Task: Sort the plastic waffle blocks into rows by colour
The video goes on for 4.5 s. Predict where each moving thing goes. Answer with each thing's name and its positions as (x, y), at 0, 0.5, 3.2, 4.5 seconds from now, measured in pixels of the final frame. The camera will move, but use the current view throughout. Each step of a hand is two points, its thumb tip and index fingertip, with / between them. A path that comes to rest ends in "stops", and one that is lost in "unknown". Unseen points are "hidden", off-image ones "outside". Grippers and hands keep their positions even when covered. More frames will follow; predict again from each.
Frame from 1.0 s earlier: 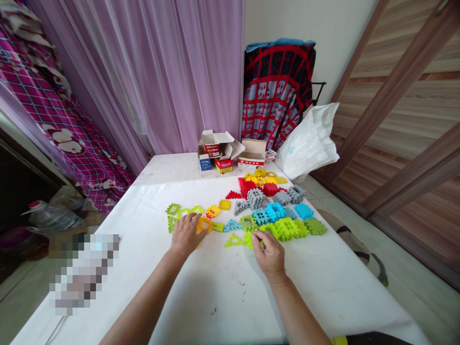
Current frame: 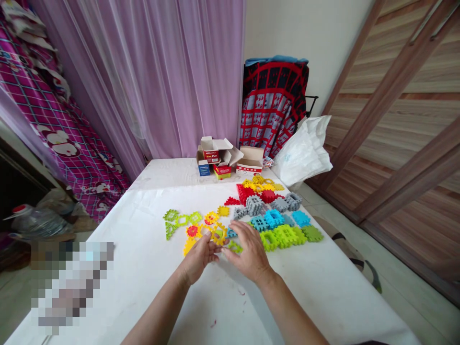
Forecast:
yellow square frame block: (218, 234) (221, 242) (265, 180) hidden
yellow round-hole block: (211, 218) (211, 218) (211, 218) (211, 205)
right hand: (229, 245)/(229, 227) (228, 248)/(219, 232) (266, 181)/(261, 180) (214, 205)/(213, 200)

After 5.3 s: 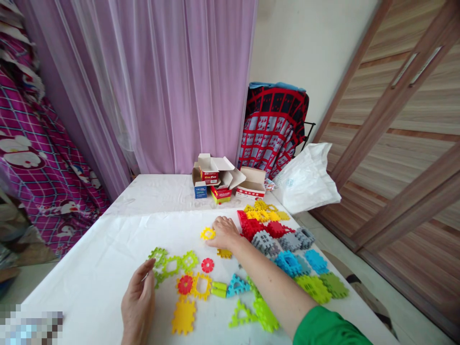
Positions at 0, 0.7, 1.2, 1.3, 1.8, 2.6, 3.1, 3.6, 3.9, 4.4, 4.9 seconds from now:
yellow round-hole block: (208, 234) (255, 209) (259, 204) hidden hidden hidden hidden hidden hidden hidden hidden
lime green square frame block: (189, 261) (189, 261) (189, 261) (189, 261) (192, 259) (201, 245) (191, 251) (188, 266) (187, 262) (197, 264) (231, 277)
left hand: (154, 270)/(153, 262) (156, 269)/(155, 262) (155, 269)/(155, 262) (155, 269)/(154, 262) (151, 270)/(151, 261) (152, 270)/(152, 261) (161, 267)/(160, 258) (184, 274)/(179, 271) (185, 274)/(179, 269) (192, 281)/(190, 270) (182, 275)/(181, 264)
right hand: (209, 239)/(215, 227) (249, 212)/(260, 211) (253, 207)/(261, 206) (252, 204)/(256, 205) (201, 266)/(192, 255) (208, 242)/(209, 237) (197, 260)/(194, 246) (195, 264)/(190, 259) (190, 265)/(191, 253) (188, 276)/(193, 249) (227, 286)/(228, 268)

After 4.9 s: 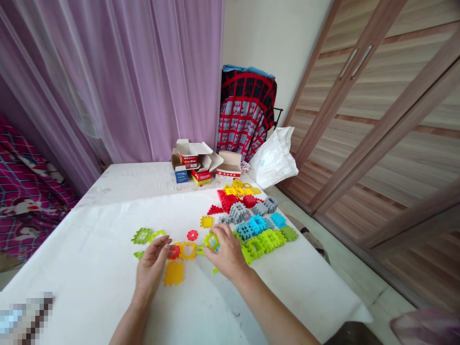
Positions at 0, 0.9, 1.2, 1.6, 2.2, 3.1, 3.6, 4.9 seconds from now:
lime green square frame block: (212, 241) (308, 220) (286, 232) (274, 235) hidden hidden hidden hidden
lime green square frame block: (158, 236) (158, 236) (158, 236) (158, 236) (158, 236) (160, 233) (177, 248) (267, 239)
left hand: (169, 245)/(167, 239) (170, 246)/(168, 241) (170, 245)/(168, 241) (170, 245)/(168, 240) (132, 247)/(132, 239) (143, 244)/(142, 233) (174, 247)/(173, 248) (169, 249)/(169, 246)
right hand: (209, 248)/(209, 234) (301, 223)/(304, 216) (280, 235)/(280, 228) (270, 238)/(269, 228) (220, 237)/(215, 235) (161, 243)/(162, 235) (183, 252)/(181, 238) (267, 255)/(254, 237)

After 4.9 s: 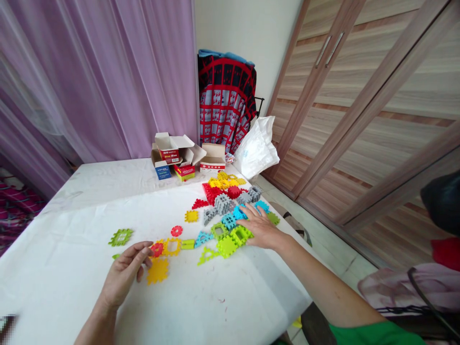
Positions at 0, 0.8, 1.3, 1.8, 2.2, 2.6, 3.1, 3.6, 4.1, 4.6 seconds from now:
olive green window block: (121, 237) (113, 233) (187, 259) (209, 265) (221, 251) (279, 224) (240, 234) (260, 224) (259, 224) (234, 236)
left hand: (148, 248)/(150, 245) (115, 236)/(115, 245) (179, 254)/(179, 272) (205, 256)/(202, 272) (216, 254)/(213, 259) (150, 255)/(149, 249) (136, 263)/(136, 253) (134, 263)/(134, 254) stops
right hand: (250, 242)/(237, 225) (232, 248)/(222, 236) (201, 268)/(190, 244) (215, 280)/(212, 257) (223, 264)/(225, 247) (277, 231)/(283, 226) (242, 244)/(248, 233) (261, 231)/(266, 222) (259, 230)/(264, 221) (233, 244)/(238, 233)

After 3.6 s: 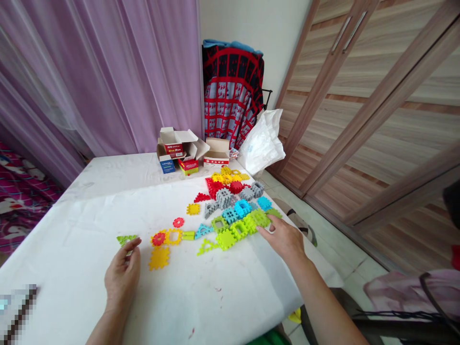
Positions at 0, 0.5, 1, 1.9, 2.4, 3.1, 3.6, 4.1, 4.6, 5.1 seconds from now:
olive green window block: (260, 219) (260, 220) (233, 230) hidden hidden hidden hidden hidden hidden hidden
olive green triangle block: (126, 240) (126, 240) (126, 240) (126, 240) (116, 249) (188, 261) (188, 253) stops
red flower disc: (159, 239) (159, 239) (159, 239) (159, 239) (159, 239) (159, 239) (159, 239) (157, 236) (142, 232) (129, 237)
left hand: (137, 250)/(139, 241) (136, 250)/(137, 241) (136, 249)/(137, 242) (115, 250)/(114, 241) (123, 249)/(125, 250) (181, 263)/(182, 265) (176, 257)/(179, 254) (158, 242)/(156, 233) (146, 235)/(143, 237) (160, 245)/(156, 239)
right hand: (261, 227)/(267, 218) (259, 226)/(265, 217) (232, 237)/(238, 227) (224, 236)/(224, 238) (213, 256)/(210, 261) (206, 267)/(203, 272) (207, 265)/(205, 272) (208, 268)/(205, 274) stops

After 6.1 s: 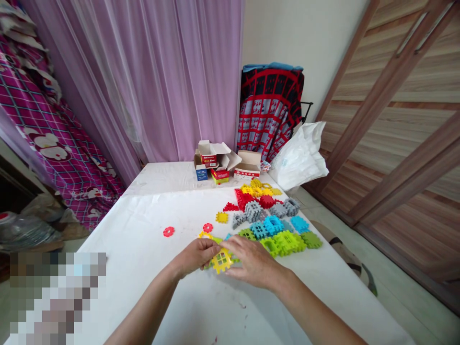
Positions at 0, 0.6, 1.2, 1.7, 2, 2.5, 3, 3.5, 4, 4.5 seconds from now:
yellow window block: (222, 259) (261, 184) (255, 180) hidden hidden hidden hidden hidden hidden hidden
yellow square frame block: (206, 237) (206, 237) (206, 237) (206, 237) (204, 240) (199, 224) (201, 228) stops
left hand: (224, 246)/(219, 258) (184, 227)/(185, 226) (187, 224)/(185, 227) (182, 223)/(185, 226) (174, 221)/(180, 224) (188, 224)/(190, 222) (196, 226)/(198, 234) (199, 230)/(200, 232) (198, 228)/(199, 232) (201, 230)/(201, 236)
right hand: (229, 270)/(219, 246) (264, 194)/(262, 182) (252, 195)/(249, 186) (248, 190)/(245, 187) (208, 246)/(209, 239) (205, 224)/(204, 231) (209, 235)/(206, 218) (211, 233)/(207, 221) (209, 223)/(204, 226) (205, 236)/(207, 226)

